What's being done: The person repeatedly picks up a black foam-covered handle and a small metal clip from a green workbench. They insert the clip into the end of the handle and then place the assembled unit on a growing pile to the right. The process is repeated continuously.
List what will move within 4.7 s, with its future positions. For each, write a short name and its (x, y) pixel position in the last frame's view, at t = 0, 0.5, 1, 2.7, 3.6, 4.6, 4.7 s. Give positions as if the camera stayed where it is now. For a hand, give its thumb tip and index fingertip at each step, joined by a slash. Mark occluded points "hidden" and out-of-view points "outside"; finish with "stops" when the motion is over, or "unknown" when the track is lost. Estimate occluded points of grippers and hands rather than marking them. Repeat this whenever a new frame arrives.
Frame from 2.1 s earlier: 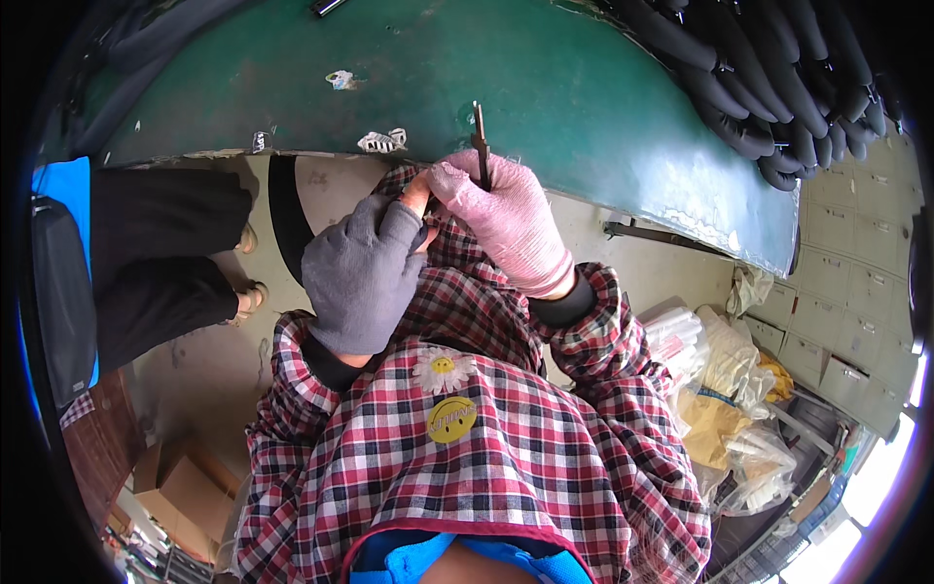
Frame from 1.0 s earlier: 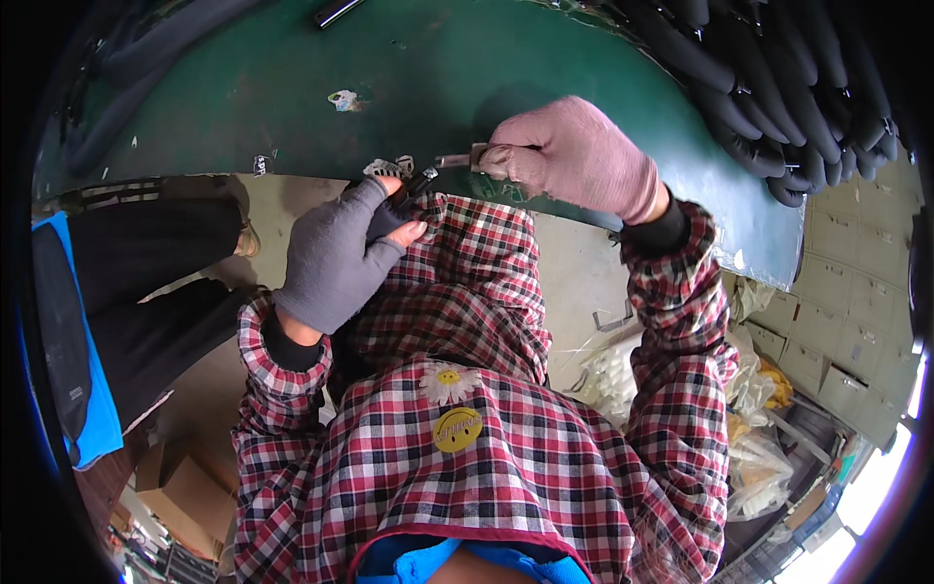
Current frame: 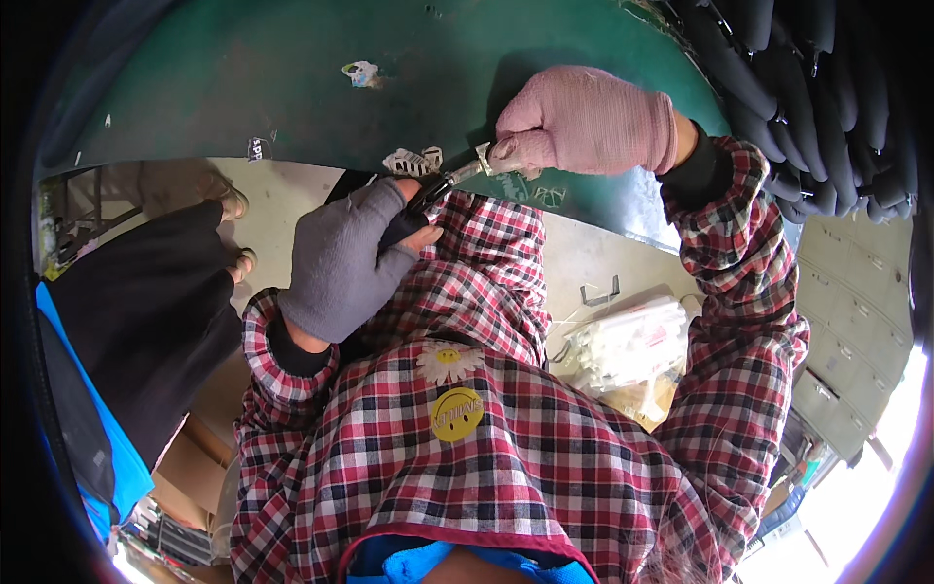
flat metal insertion tool: (485, 159) (476, 163) (458, 161) (636, 119) stops
black foam-covered handle: (409, 219) (409, 220) (411, 204) (390, 213) (365, 243) (356, 222) (353, 222)
left hand: (432, 230)/(416, 187) (432, 227)/(414, 187) (427, 213)/(411, 171) (416, 227)/(412, 182) (396, 257)/(387, 234) (380, 229)/(370, 213) (375, 228)/(364, 213)
right hand: (490, 166)/(516, 165) (485, 164)/(514, 167) (460, 169)/(504, 163) (399, 296)/(399, 246) (512, 11)/(507, 4) (376, 218)/(355, 218) (378, 213)/(357, 220)

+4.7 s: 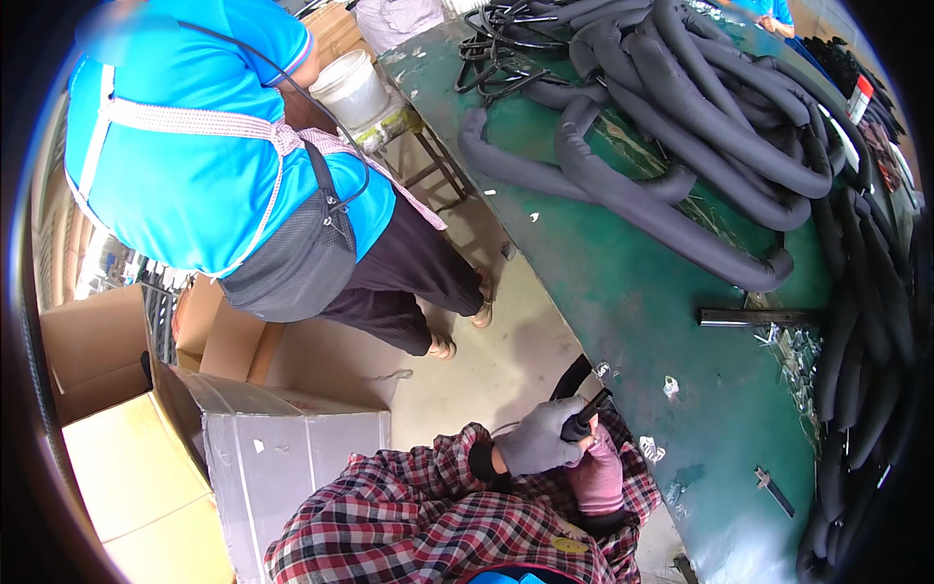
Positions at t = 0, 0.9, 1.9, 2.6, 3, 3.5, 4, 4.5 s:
flat metal insertion tool: (775, 492) (775, 492) (775, 492) (775, 492) (775, 492) (775, 492) (775, 492) (784, 475)
black foam-covered handle: (578, 423) (556, 439) (549, 418) (595, 422) (568, 402) (559, 403) (579, 415) (619, 428)
left hand: (586, 440)/(589, 426) (580, 457)/(579, 436) (572, 436)/(569, 411) (596, 465)/(616, 432) (599, 481)/(616, 444) (604, 486)/(617, 457) (594, 481)/(617, 454) (620, 439)/(651, 410)
right hand: (595, 432)/(578, 420) (599, 453)/(575, 429) (591, 439)/(581, 406) (649, 464)/(641, 433) (651, 469)/(626, 447) (644, 473)/(623, 455) (649, 489)/(619, 450) (782, 492)/(794, 477)

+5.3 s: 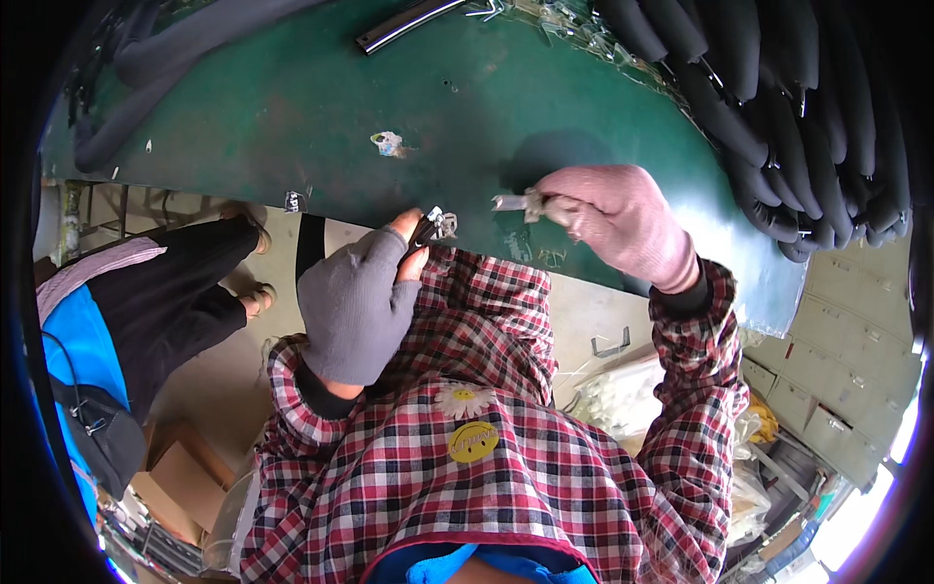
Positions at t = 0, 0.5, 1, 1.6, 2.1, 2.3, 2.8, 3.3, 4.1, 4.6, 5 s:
flat metal insertion tool: (533, 204) (478, 229) (477, 230) (473, 237) (456, 232) (508, 192) (618, 124) stops
black foam-covered handle: (311, 245) (323, 259) (332, 261) (329, 260) (345, 244) (359, 229) (348, 359) outside hidden hidden hidden
small metal clip: (435, 216) (447, 243) (452, 249) hidden hidden hidden hidden hidden hidden hidden hidden
left hand: (422, 252)/(414, 212) (433, 282)/(412, 256) (440, 285)/(417, 260) (433, 285)/(414, 262) (430, 267)/(411, 248) (397, 257)/(384, 237) (188, 397)/(196, 367) unknown
right hand: (556, 210)/(543, 198) (495, 232)/(509, 219) (492, 229)/(510, 220) (492, 229)/(506, 216) (462, 229)/(483, 222) (513, 190)/(528, 192) (423, 306)/(424, 225) (759, 213)/(802, 174) unknown

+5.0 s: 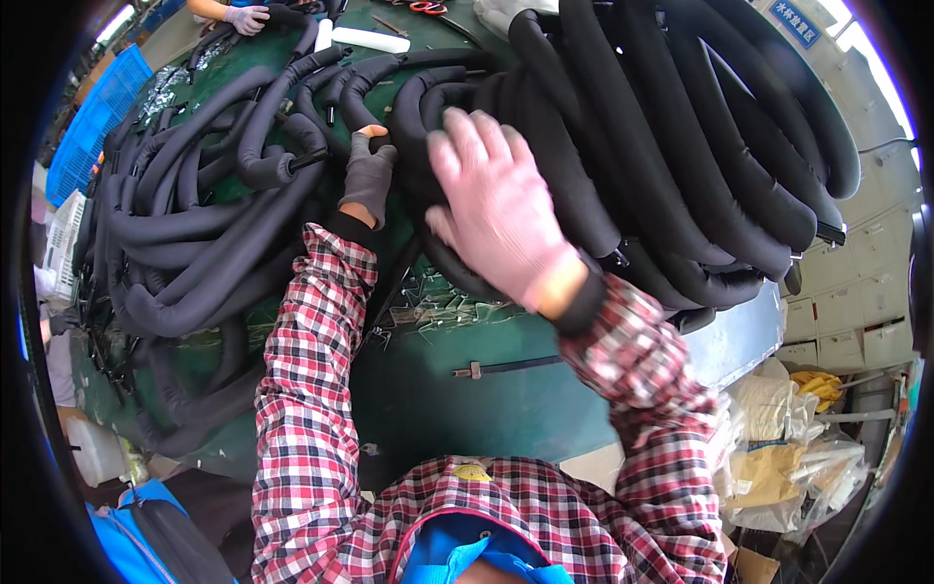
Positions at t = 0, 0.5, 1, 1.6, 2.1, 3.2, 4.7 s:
black foam-covered handle: (412, 131) (406, 173) (381, 193) (369, 195) (437, 155) (454, 190) (454, 190)
black foam-covered handle: (263, 114) (263, 114) (263, 114) (263, 114) (263, 114) hidden (83, 389)
black foam-covered handle: (432, 176) (432, 176) (432, 176) (432, 176) (432, 176) (432, 176) (394, 92)
left hand: (389, 147)/(382, 133) (362, 137)/(362, 141) (376, 70)/(369, 26) (333, 3)/outside (308, 102)/(304, 93) unknown
right hand: (438, 198)/(445, 142) (478, 226)/(459, 202) (477, 272)/(455, 249) (495, 267)/(479, 234) (501, 278)/(492, 225) (358, 270)/(341, 249) (410, 115)/(428, 95)

